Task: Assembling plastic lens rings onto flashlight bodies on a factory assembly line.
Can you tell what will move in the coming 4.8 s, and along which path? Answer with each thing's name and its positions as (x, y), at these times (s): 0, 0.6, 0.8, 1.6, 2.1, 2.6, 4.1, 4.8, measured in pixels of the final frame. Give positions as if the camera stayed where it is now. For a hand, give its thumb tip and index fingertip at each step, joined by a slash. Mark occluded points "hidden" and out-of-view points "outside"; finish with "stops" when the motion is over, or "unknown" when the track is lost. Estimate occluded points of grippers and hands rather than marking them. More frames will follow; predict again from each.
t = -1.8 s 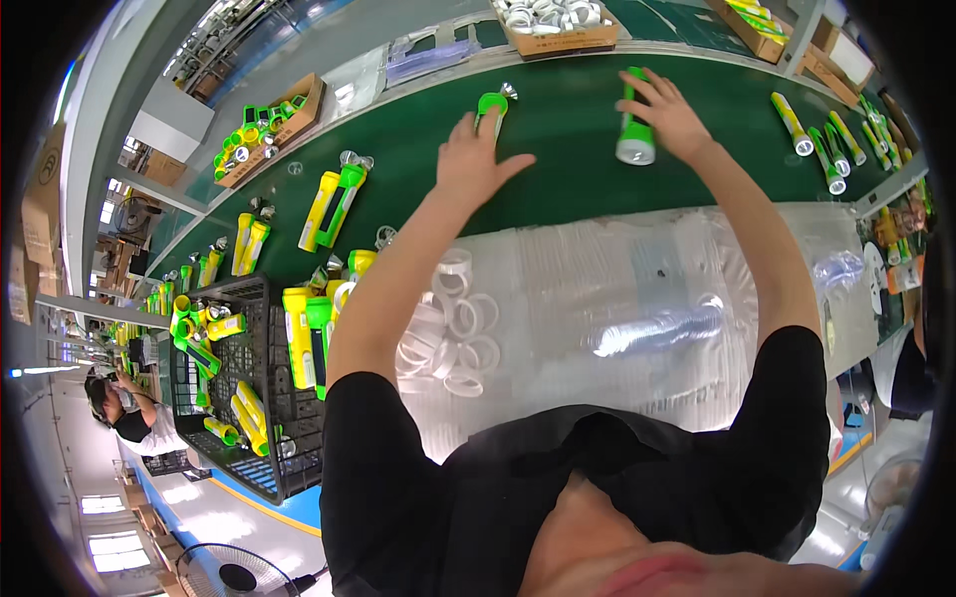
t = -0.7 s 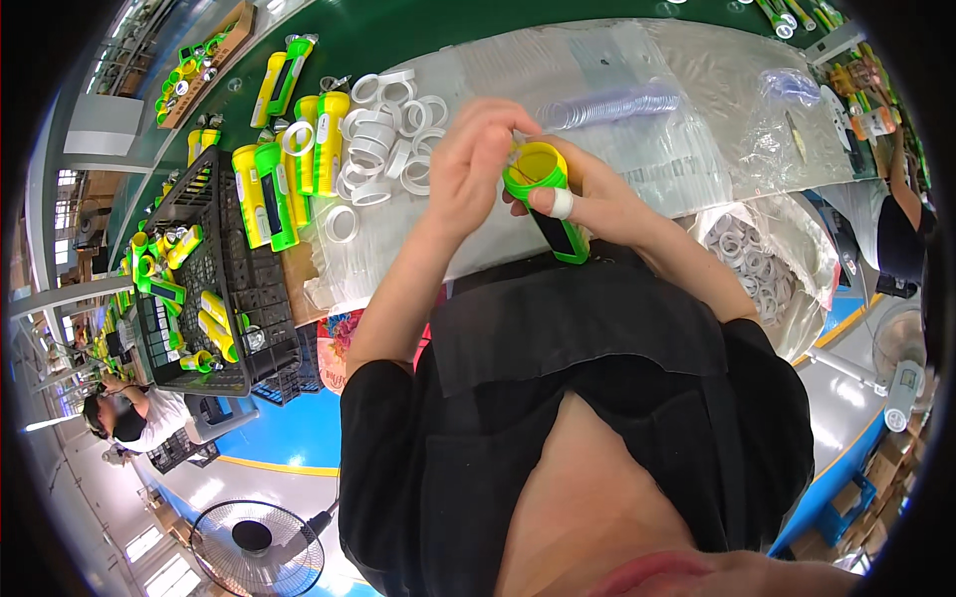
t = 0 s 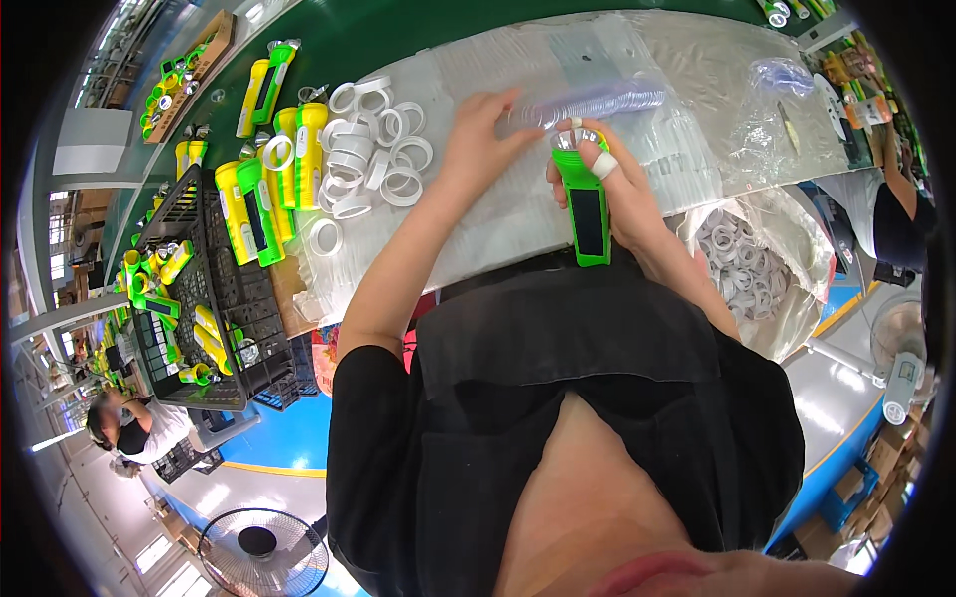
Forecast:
green and yellow flashlight: (584, 201) (514, 226) (497, 218) (491, 144) (497, 163) (507, 167) (511, 173) (523, 182)
white plastic lens ring: hidden hidden hidden (407, 63) (492, 34) (508, 38) (460, 113) (522, 139)
left hand: (530, 132)/(520, 90) (491, 183)/(518, 150) (483, 171)/(507, 142) (430, 104)/(419, 89) (517, 78)/(496, 51) (526, 79)/(499, 54) (475, 152)/(466, 117) (549, 164)/(528, 119)
right hand: (583, 137)/(557, 126) (507, 178)/(488, 167) (490, 168)/(471, 161) (480, 124)/(464, 100) (491, 155)/(464, 115) (492, 150)/(463, 111) (480, 155)/(467, 112) (564, 142)/(532, 103)

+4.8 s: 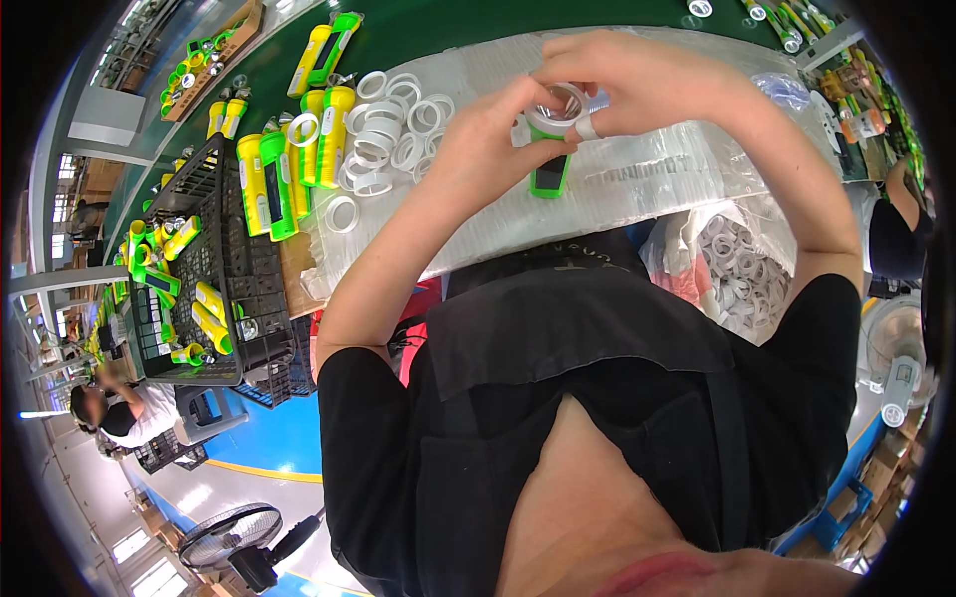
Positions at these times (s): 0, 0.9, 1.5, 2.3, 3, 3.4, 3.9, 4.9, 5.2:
green and yellow flashlight: (550, 152) (580, 148) (522, 29) outside stops
yellow and green flashlight: (333, 136) (333, 136) (333, 136) (411, 91) (565, 200) (594, 187) (597, 188) (508, 116) (503, 112)
white plastic lens ring: (556, 104) (591, 92) (553, 0) outside stops
white plastic lens ring: hidden hidden hidden hidden hidden hidden hidden (374, 84) (434, 43)
left hand: (568, 149)/(551, 106) (593, 135)/(588, 94) (486, 67)/(462, 27) (411, 122)/(382, 95) (518, 113)/(547, 119) (560, 107)/(554, 81) (565, 135)/(579, 102) (385, 98)/(372, 94) (440, 85)/(430, 66)
right hand: (583, 128)/(555, 92) (584, 106)/(574, 73) outside (413, 54)/(414, 74) (541, 162)/(522, 151) (601, 121)/(571, 113) (587, 136)/(561, 129) (492, 100)/(481, 76) (482, 96)/(472, 71)

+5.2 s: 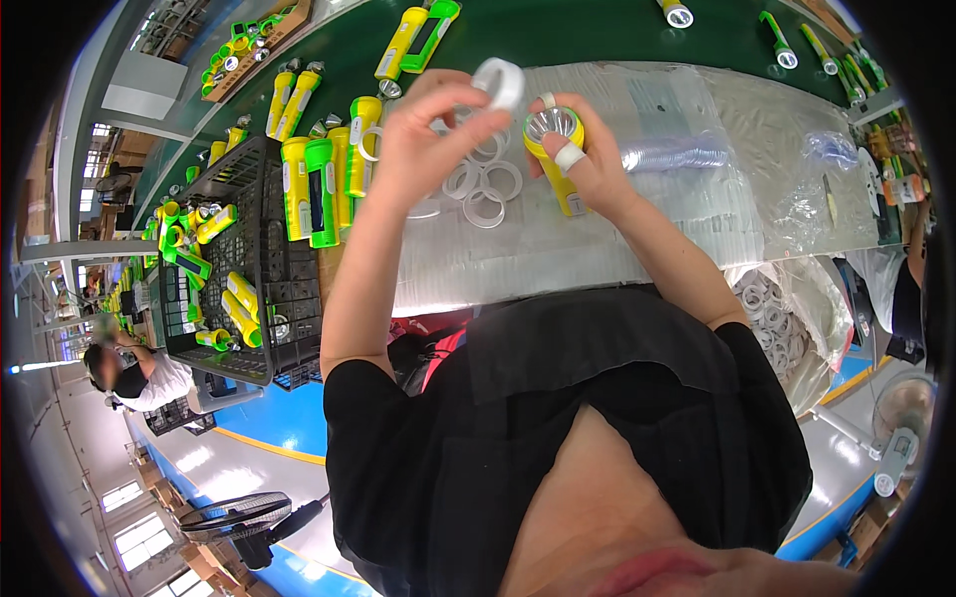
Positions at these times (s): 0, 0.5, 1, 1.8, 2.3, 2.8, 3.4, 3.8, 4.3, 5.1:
yellow and green flashlight: (560, 164) (580, 181) (591, 186) (593, 179) (620, 140) outside (680, 3) stops
green and yellow flashlight: (430, 36) (430, 36) (430, 36) (430, 36) (430, 36) (464, 18) (618, 147) (616, 257) (655, 245) (639, 260)
white plastic lens ring: (497, 85) (568, 126) (599, 125) (615, 99) (674, 129) (662, 12) (683, 11) stops
left hand: (498, 121)/(488, 99) (565, 168)/(563, 127) (615, 169)/(597, 131) (618, 155)/(604, 118) (609, 185)/(616, 103) (472, 43)/(456, 10) (565, 86)/(563, 81) (592, 159)/(618, 162) (614, 160)/(603, 117) (608, 207)/(631, 179)
right hand: (540, 139)/(532, 110) (583, 149)/(574, 97) (617, 154)/(605, 119) (596, 121)/(622, 93) (661, 100)/(631, 69) outside (622, 111)/(593, 95) (600, 211)/(576, 197) (666, 173)/(635, 155) (626, 222)/(607, 195)

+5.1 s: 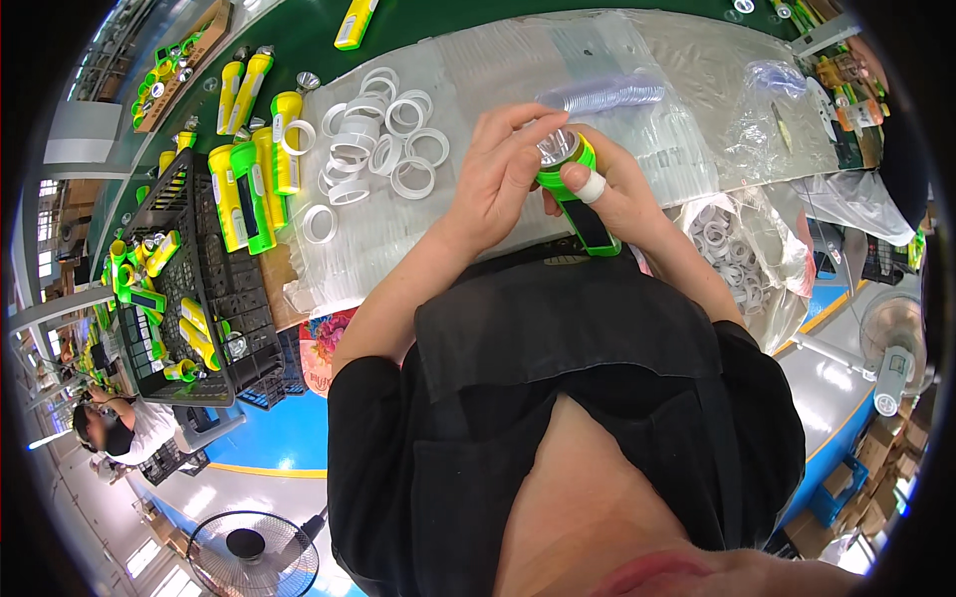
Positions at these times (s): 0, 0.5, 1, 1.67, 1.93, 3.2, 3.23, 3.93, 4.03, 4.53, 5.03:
green and yellow flashlight: (580, 194) (540, 211) (499, 127) (509, 123) (528, 123) (530, 138) (532, 137) (527, 135) (527, 136) outside outside
yellow and green flashlight: (356, 21) (356, 21) (356, 21) (356, 21) (356, 21) (356, 21) (356, 21) (356, 21) (356, 21) (356, 21) outside
white plastic lens ring: hidden hidden hidden (466, 68) (489, 82) (545, 68) (545, 72) (547, 77) (555, 78) outside outside
left hand: (539, 148)/(561, 117) (514, 166)/(538, 129) (428, 126)/(406, 108) (477, 114)/(467, 76) (494, 130)/(485, 88) (568, 113)/(542, 73) (570, 111)/(543, 71) (564, 108)/(544, 67) (564, 116)/(550, 54) (523, 25)/outside outside
right hand: (561, 160)/(539, 139) (523, 165)/(501, 142) (488, 92)/(475, 65) (467, 109)/(459, 69) (494, 111)/(481, 55) (554, 82)/(580, 49) (557, 94)/(568, 46) (543, 84)/(559, 49) (547, 83)/(561, 48) outside outside

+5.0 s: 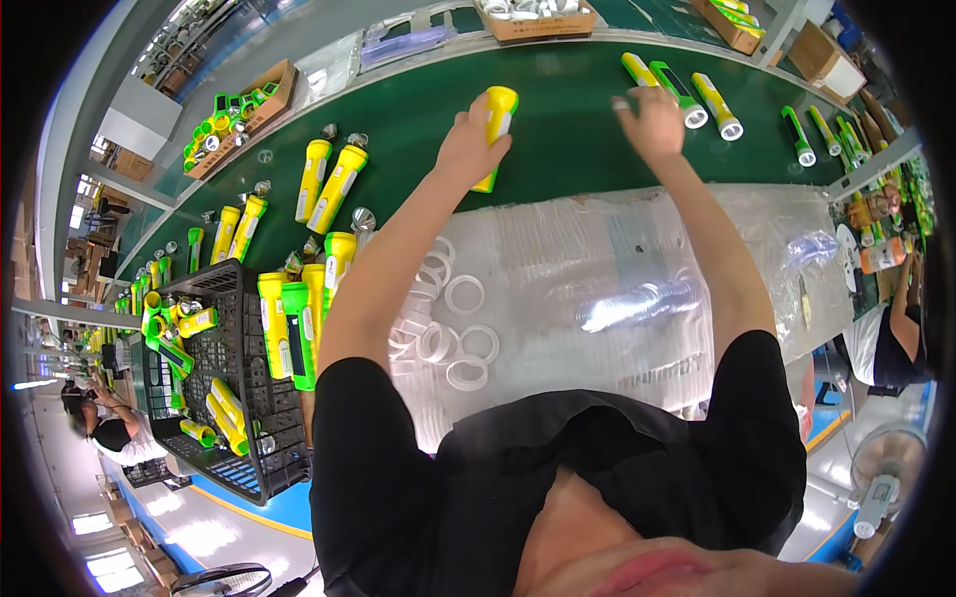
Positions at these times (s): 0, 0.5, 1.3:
green and yellow flashlight: (644, 78) (673, 169) hidden
yellow and green flashlight: (491, 137) (572, 394) (622, 433)
white plastic lens ring: (646, 179) (675, 169) hidden
left hand: (507, 142)/(481, 94) (564, 273)/(577, 242) (596, 313)/(583, 264)
right hand: (607, 104)/(628, 99) (568, 362)/(554, 321) (649, 352)/(621, 325)

